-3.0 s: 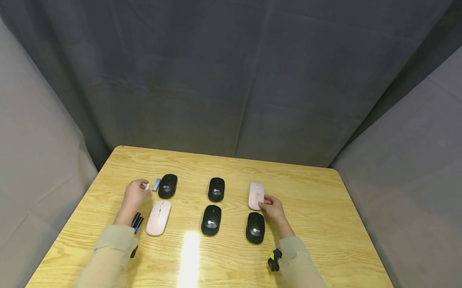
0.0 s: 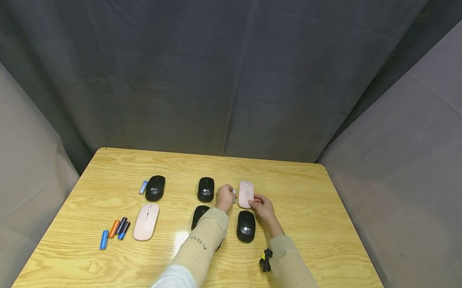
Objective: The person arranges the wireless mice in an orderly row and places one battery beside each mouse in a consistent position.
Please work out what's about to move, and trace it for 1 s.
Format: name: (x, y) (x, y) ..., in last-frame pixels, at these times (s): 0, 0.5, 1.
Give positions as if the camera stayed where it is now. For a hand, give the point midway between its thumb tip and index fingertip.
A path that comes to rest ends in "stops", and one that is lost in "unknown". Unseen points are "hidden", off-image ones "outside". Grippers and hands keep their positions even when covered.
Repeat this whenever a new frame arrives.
left hand: (241, 190) (240, 180) (210, 170)

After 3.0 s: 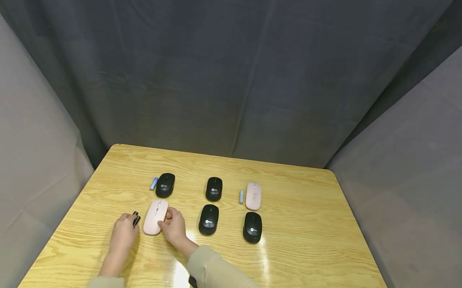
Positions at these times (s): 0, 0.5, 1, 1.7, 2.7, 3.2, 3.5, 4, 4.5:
black and blue battery: (136, 221) (138, 220) (139, 217) (145, 209) (145, 209) stops
left hand: (146, 219) (146, 219) (149, 217) (154, 208) (153, 208) (147, 201) (140, 205) (142, 211) (141, 213)
right hand: (172, 213) (172, 213) (172, 213) (172, 214) (172, 213) (173, 209) (187, 200) (245, 196) (265, 212)

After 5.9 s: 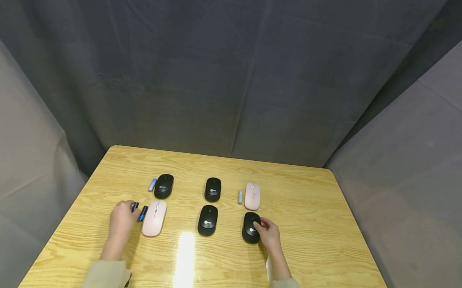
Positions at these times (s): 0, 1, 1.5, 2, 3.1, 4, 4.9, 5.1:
dark navy battery: (134, 206) (222, 205) (236, 211) (239, 215) (241, 216) (239, 223) (239, 223) hidden
left hand: (145, 204) (230, 204) (243, 211) (246, 216) (246, 216) (199, 192) (134, 215) (135, 216)
right hand: (263, 218) (263, 218) (263, 218) (263, 218) (263, 218) (264, 213) (232, 184) (228, 185)

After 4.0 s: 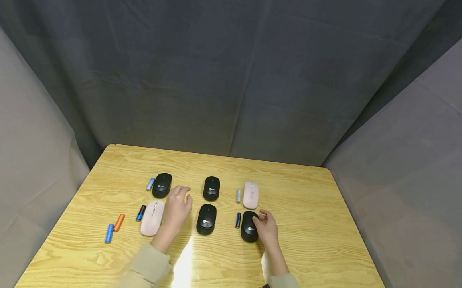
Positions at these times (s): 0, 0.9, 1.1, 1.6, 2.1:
left hand: (198, 192) (132, 214) stops
right hand: (263, 212) (231, 183) (226, 184) stops

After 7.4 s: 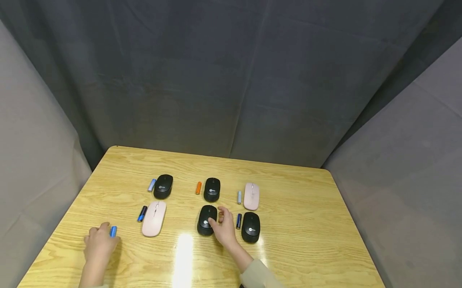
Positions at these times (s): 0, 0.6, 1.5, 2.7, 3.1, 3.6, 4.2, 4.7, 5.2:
bright blue battery: (113, 232) (116, 230) (121, 225) (172, 205) (183, 208) (190, 212) (192, 213) (192, 212) hidden
left hand: (124, 227) (126, 227) (132, 222) (183, 200) (194, 203) (200, 208) stops

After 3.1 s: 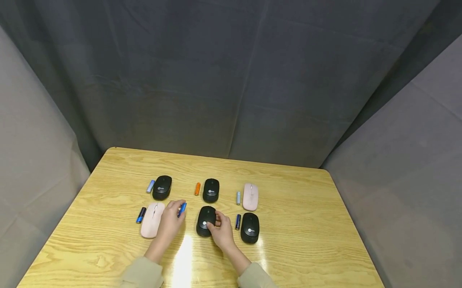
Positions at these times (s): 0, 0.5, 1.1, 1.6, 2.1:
bright blue battery: (182, 210) (189, 213) (190, 214) (191, 213) hidden
left hand: (193, 204) (199, 209) stops

